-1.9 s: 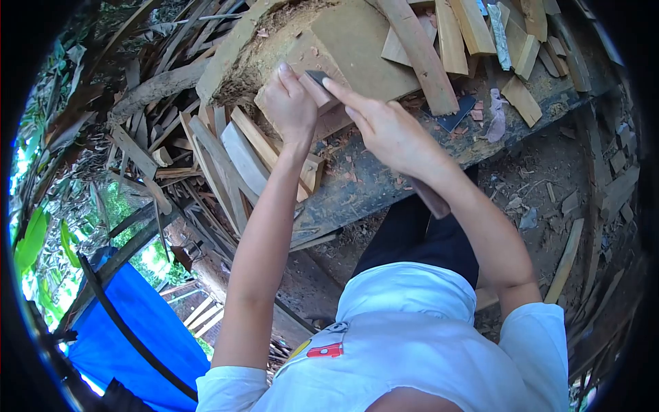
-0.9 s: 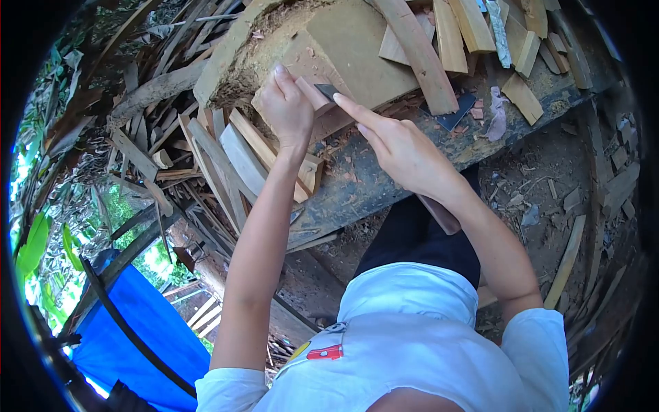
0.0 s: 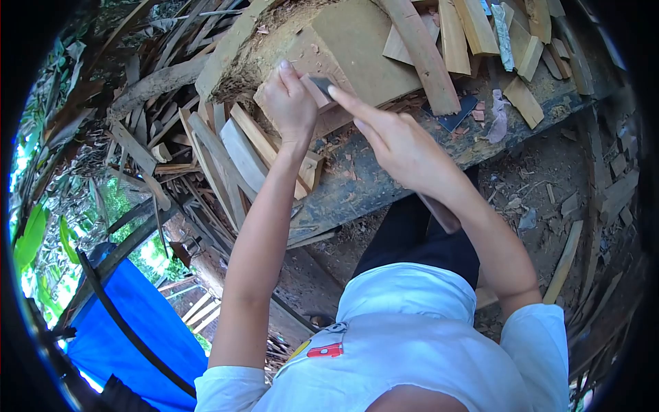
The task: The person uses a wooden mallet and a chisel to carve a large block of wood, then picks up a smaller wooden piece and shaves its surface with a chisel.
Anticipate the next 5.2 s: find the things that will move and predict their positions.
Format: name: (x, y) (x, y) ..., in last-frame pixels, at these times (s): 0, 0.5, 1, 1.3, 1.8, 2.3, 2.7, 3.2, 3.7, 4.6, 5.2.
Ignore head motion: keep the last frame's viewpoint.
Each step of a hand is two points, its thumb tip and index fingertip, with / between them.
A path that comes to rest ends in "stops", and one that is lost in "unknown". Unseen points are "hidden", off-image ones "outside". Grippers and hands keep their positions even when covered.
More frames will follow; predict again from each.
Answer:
carving knife (chisel) with long wooden handle: (322, 84) (320, 72) (327, 88) (333, 100) (329, 91) (327, 84) (327, 78) (329, 84) (336, 82) (391, 123) (395, 125)
small reddish wooden block: (314, 92) (317, 89) (316, 91) (318, 87) (314, 89) (316, 90) (318, 88) (318, 92) (319, 92) (365, 132) (346, 98)
left hand: (282, 60)/(296, 81) (282, 60)/(297, 81) (282, 61)/(297, 80) (282, 60)/(297, 80) (281, 60)/(297, 79) (281, 61)/(296, 81) (282, 60)/(295, 80) (282, 61)/(296, 81) (283, 64)/(298, 81) (367, 127)/(352, 114) (314, 49)/(325, 61)
right hand: (358, 117)/(336, 84) (355, 110)/(337, 83) (359, 120)/(342, 92) (367, 136)/(347, 104) (364, 134)/(346, 98) (363, 128)/(343, 98) (361, 115)/(343, 88) (362, 123)/(343, 93) (367, 113)/(347, 85) (413, 160)/(401, 129) (414, 166)/(404, 132)

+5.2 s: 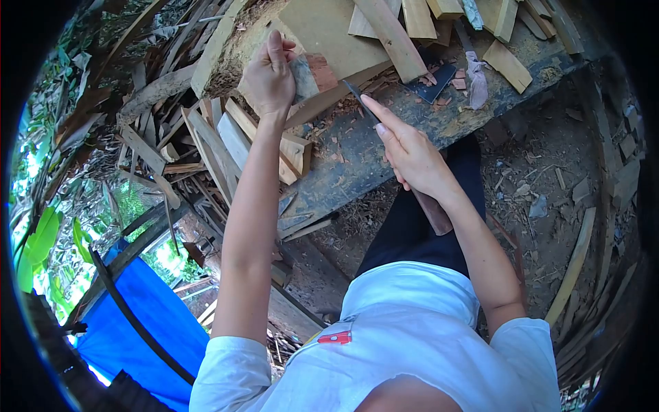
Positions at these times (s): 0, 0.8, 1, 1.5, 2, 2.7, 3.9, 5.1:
carving knife (chisel) with long wooden handle: (355, 92) (322, 69) (312, 61) (321, 72) (318, 65) (336, 70) (345, 75) (318, 72)
left hand: (272, 34)/(290, 45) (276, 37)/(287, 57) stops
right hand: (379, 130)/(367, 99) (349, 110)/(333, 75) (345, 105)/(329, 69) (352, 108)/(333, 75) (351, 106)/(331, 72) (361, 114)/(345, 79) (368, 118)/(353, 84) (347, 110)/(328, 75)

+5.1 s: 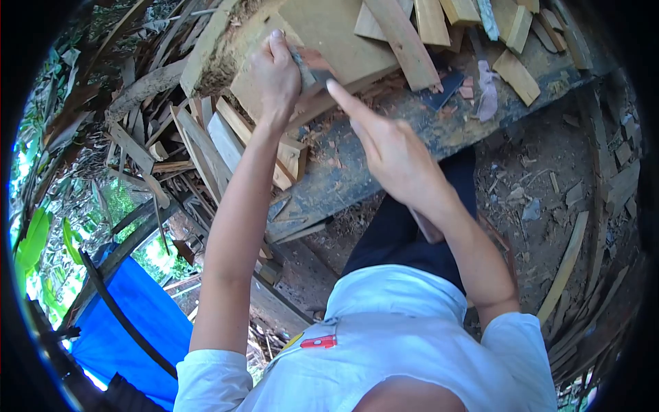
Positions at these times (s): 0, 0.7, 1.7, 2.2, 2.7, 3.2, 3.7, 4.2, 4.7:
carving knife (chisel) with long wooden handle: (323, 77) (313, 53) (327, 67) (322, 73) (317, 59) (314, 71) (305, 46) (299, 44) (307, 52)
left hand: (274, 32)/(285, 56) (268, 31)/(282, 49) (271, 41)/(282, 57) (268, 38)/(280, 53) (264, 36)/(277, 47) (269, 34)/(281, 47) stops
right hand: (354, 121)/(335, 81) (349, 101)/(329, 64) (355, 118)/(342, 78) (349, 110)/(334, 74) (345, 102)/(328, 63) (351, 121)/(333, 75) (335, 94)/(318, 56) (334, 91)/(316, 55) (340, 99)/(322, 62)

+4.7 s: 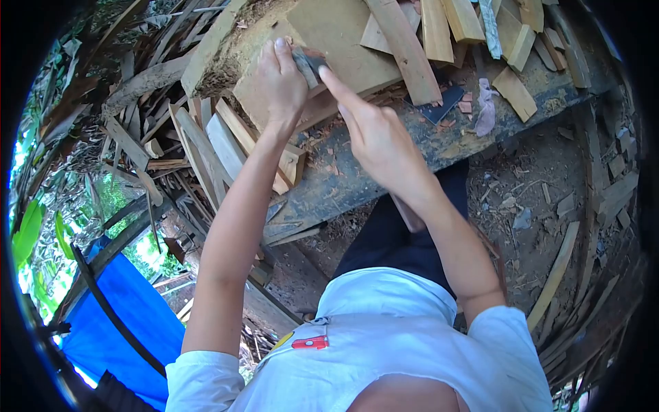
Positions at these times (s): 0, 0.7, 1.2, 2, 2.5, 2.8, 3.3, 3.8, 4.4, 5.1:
carving knife (chisel) with long wooden handle: (316, 64) (318, 66) (317, 59) (335, 75) (331, 96) (329, 94) (320, 83) (313, 68) (345, 91) (334, 80)
small reddish wooden block: (307, 68) (308, 65) (306, 60) (314, 85) (313, 82) (311, 81) (306, 76) (306, 78) (314, 78) (315, 71)
left hand: (279, 39)/(290, 50) (277, 38)/(289, 50) (281, 33)/(292, 45) (282, 54)/(290, 69) (283, 61)/(289, 69) (282, 62)/(288, 71) (280, 58)/(285, 66) (278, 57)/(284, 65) (282, 56)/(290, 68) (284, 47)/(292, 59)
right hand: (346, 112)/(330, 75) (351, 121)/(332, 74) (350, 115)/(334, 73) (352, 113)/(339, 79) (355, 139)/(342, 98) (354, 133)/(341, 93) (346, 124)/(331, 87) (345, 118)/(331, 79) (370, 140)/(360, 100) (360, 126)/(347, 90)

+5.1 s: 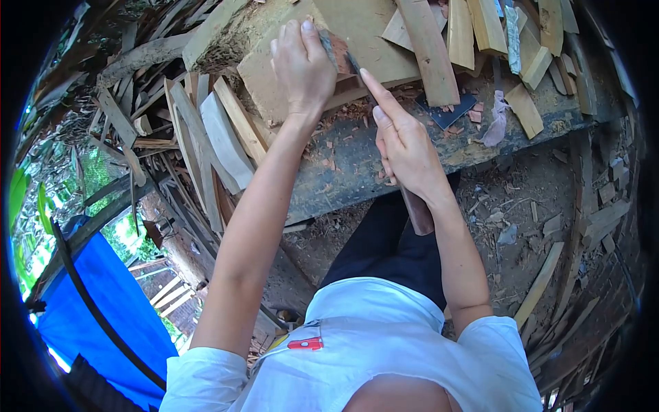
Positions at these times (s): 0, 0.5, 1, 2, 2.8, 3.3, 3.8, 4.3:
carving knife (chisel) with long wooden handle: (355, 66) (369, 80) (359, 78) (360, 71) (354, 77) (353, 75) (347, 63) (348, 65)
right hand: (376, 119)/(367, 79) (386, 136)/(378, 92) (378, 128)/(373, 80) (379, 117)/(372, 78) (375, 126)/(364, 82) (374, 135)/(366, 85) (369, 118)/(359, 76) (374, 109)/(360, 69)

